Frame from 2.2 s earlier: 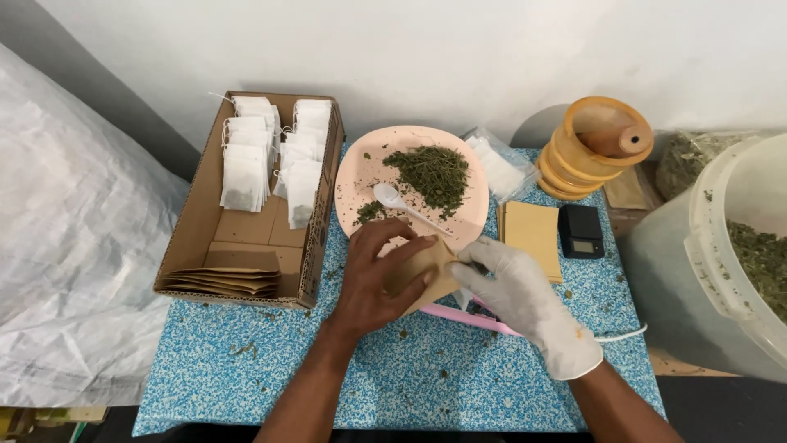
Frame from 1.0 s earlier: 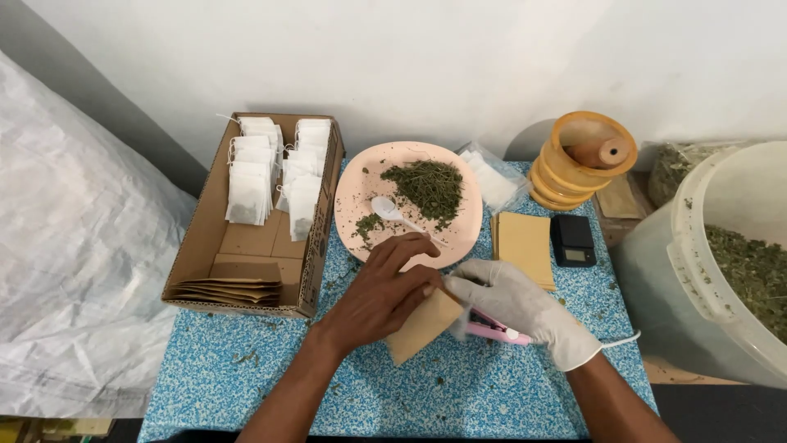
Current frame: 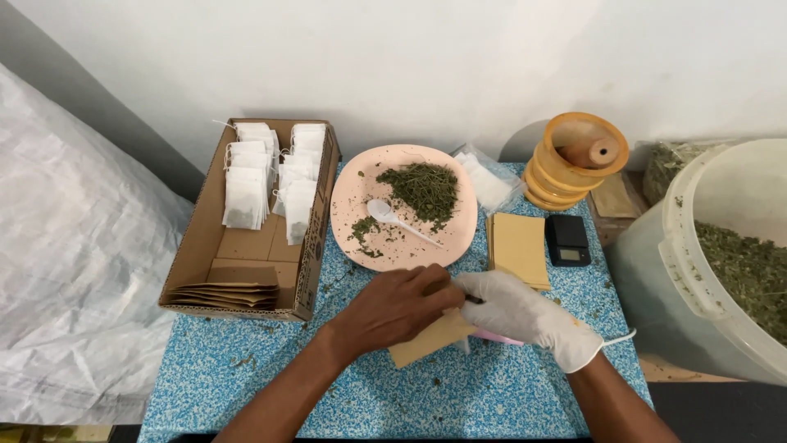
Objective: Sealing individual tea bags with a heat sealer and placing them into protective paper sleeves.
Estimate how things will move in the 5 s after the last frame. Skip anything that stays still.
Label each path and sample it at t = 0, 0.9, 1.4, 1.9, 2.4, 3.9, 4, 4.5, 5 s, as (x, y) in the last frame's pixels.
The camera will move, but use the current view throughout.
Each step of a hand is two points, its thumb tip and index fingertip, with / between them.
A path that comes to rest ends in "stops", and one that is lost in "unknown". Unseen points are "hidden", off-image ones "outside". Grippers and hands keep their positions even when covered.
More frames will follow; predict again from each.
brown paper sleeve: (432, 336) (443, 312) (443, 316) (442, 313) (447, 310) (431, 293) (430, 291) (434, 281) (429, 274)
white tea bag: (464, 345) hidden hidden hidden hidden (452, 265) (452, 265) (450, 260) (443, 257)
left hand: (446, 310)/(455, 302) (449, 325)/(471, 267) (466, 358)/(473, 268) (470, 361)/(469, 262) (465, 342)/(463, 271) (459, 326)/(425, 250) (458, 323)/(422, 249) (458, 297)/(421, 239) (453, 292)/(420, 239)
right hand: (466, 307)/(446, 300) (453, 300)/(453, 302) (451, 313)/(449, 308) (451, 300)/(447, 296) (446, 301)/(438, 297) (471, 270)/(457, 260) (468, 263)/(451, 258) (457, 263)/(454, 245) (454, 265)/(455, 260)

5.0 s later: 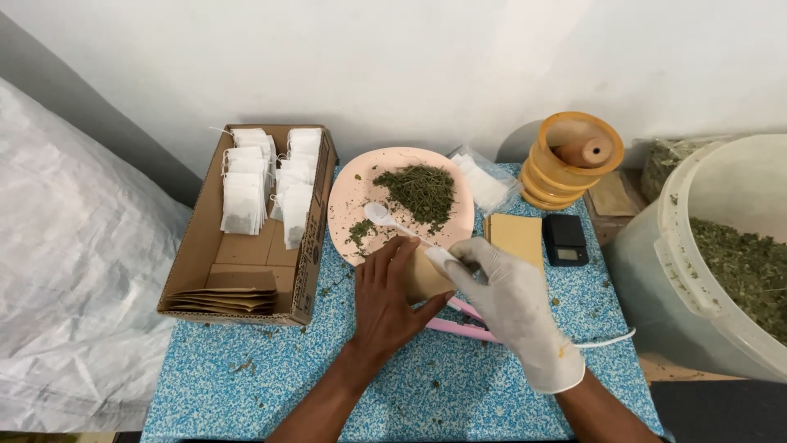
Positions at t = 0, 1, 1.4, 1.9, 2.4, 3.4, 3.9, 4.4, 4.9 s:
brown paper sleeve: (425, 276) (418, 280) (414, 282) (418, 281) (423, 301) (416, 317) (418, 314) (421, 312) (426, 310)
white tea bag: (439, 258) (430, 265) (425, 274) hidden hidden hidden hidden hidden hidden
left hand: (450, 294)/(416, 241) (442, 289)/(410, 246) (439, 289)/(412, 255) (433, 288)/(415, 258) (429, 314)/(434, 278) (399, 336)/(437, 284) (408, 331)/(436, 281) (402, 333)/(441, 275) (415, 329)/(437, 282)
right hand: (450, 266)/(451, 261) (437, 277)/(426, 266) (433, 288)/(429, 290) (424, 297)/(430, 299) (455, 308)/(460, 317) (424, 336)/(420, 325) (423, 331)/(429, 324) (434, 331)/(451, 324) (430, 328)/(451, 337)

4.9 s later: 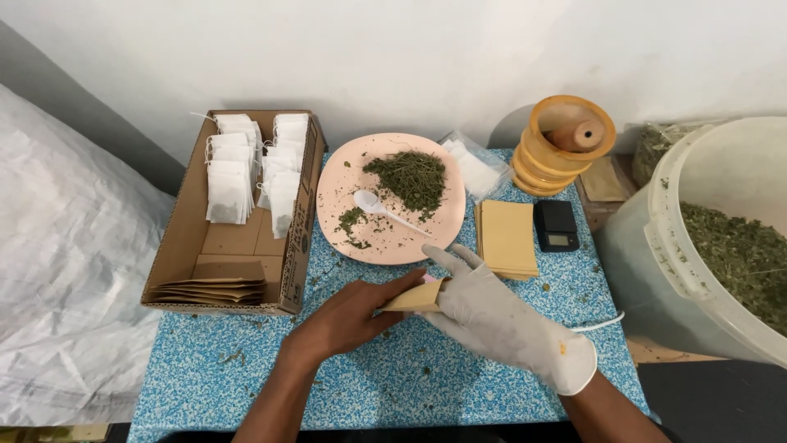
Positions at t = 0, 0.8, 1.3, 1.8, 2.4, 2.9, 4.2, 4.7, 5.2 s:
brown paper sleeve: (414, 298) (402, 273) (406, 264) (410, 273) (407, 286) (406, 300) (397, 275) (375, 260) (389, 270)
pink heat sealer: (429, 278) (429, 278) (429, 278) (429, 278) (429, 278) (429, 278) (429, 278) (448, 304) (467, 263)
left hand: (403, 317)/(426, 270) (408, 296)/(404, 297) (413, 266)/(426, 276) (414, 276)/(418, 266) (392, 272)/(390, 279) (388, 269)/(391, 271) (398, 278)/(401, 276) (372, 257)/(366, 278) (385, 270)/(385, 285)
right hand: (419, 315)/(440, 325) (474, 269)/(455, 222) (413, 282)/(428, 285) (405, 284)/(407, 282) (408, 279)/(413, 295) (403, 280)/(401, 279) (443, 251)/(435, 237) (438, 334)/(459, 300) (472, 293)/(464, 247)

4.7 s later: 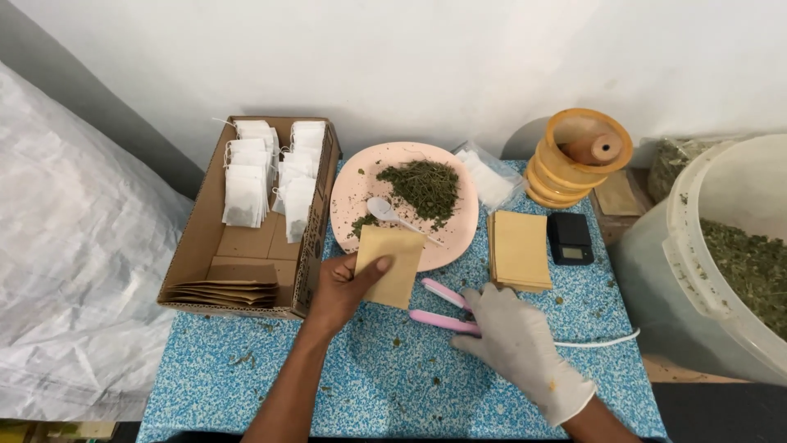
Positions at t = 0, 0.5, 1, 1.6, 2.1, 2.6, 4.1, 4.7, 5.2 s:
brown paper sleeve: (389, 266) (402, 277) (417, 296) (417, 299) (417, 299) (419, 308) (428, 304) stops
pink heat sealer: (460, 313) (481, 272) (447, 273) (444, 272) (444, 272) (436, 281) stops
left hand: (386, 263)/(379, 283) (398, 276)/(397, 291) (415, 288)/(419, 291) (414, 288)/(421, 284) (418, 291)/(425, 287) (421, 293)/(415, 252) (427, 295)/(421, 279) (423, 298)/(431, 283) (428, 296)/(443, 287)
right hand: (449, 343)/(471, 309) (486, 302)/(478, 256) (450, 302)/(451, 257) (446, 296)/(445, 260) (445, 294)/(444, 262) (438, 299)/(438, 267) (435, 303)/(432, 272) stops

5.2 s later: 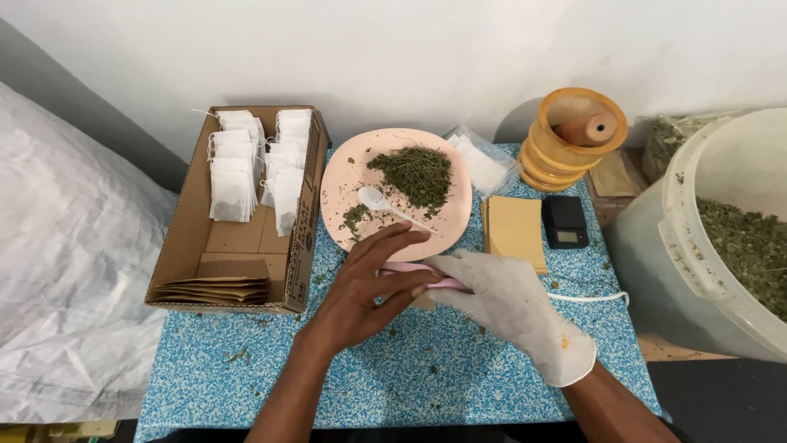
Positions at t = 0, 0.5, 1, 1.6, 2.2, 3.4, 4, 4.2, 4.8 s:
brown paper sleeve: (422, 300) (417, 292) (413, 290) (409, 299) (407, 298) (407, 300) (409, 320) (410, 320) (416, 310)
left hand: (422, 288)/(437, 279) (404, 277)/(409, 271) (397, 283)/(392, 226) (412, 289)/(419, 289) (413, 288)/(414, 295) (408, 278)/(415, 255) (418, 295)/(430, 275) (422, 301)/(440, 286) (420, 294)/(432, 284)
right hand: (428, 291)/(426, 267) (433, 288)/(427, 259) (437, 285)/(435, 251) (434, 290)/(434, 253) (431, 289)/(431, 251) (428, 291)/(429, 259) (431, 308)/(425, 278) (431, 307)/(427, 285) (430, 302)/(427, 278)

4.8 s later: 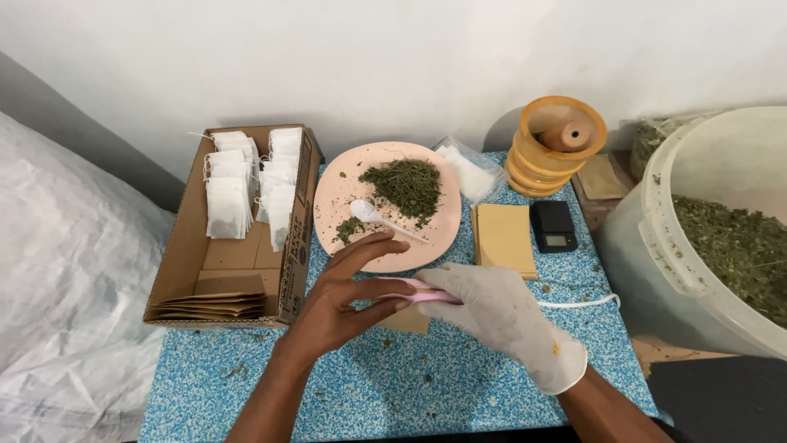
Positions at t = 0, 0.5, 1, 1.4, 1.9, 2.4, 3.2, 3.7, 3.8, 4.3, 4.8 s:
pink heat sealer: (424, 292) (416, 284) (421, 278) stops
left hand: (408, 301)/(418, 290) (394, 291)/(391, 284) (391, 295)/(398, 290) (402, 283)/(404, 302) (406, 277)/(402, 304) (400, 278)/(408, 290) (396, 279)/(402, 299) (394, 283)/(401, 293) (394, 282)/(401, 296) (400, 281)/(407, 295) (410, 291)/(413, 301)
right hand: (420, 308)/(416, 286) (422, 299)/(415, 273) (424, 300)/(422, 265) (424, 295)/(423, 262) stops

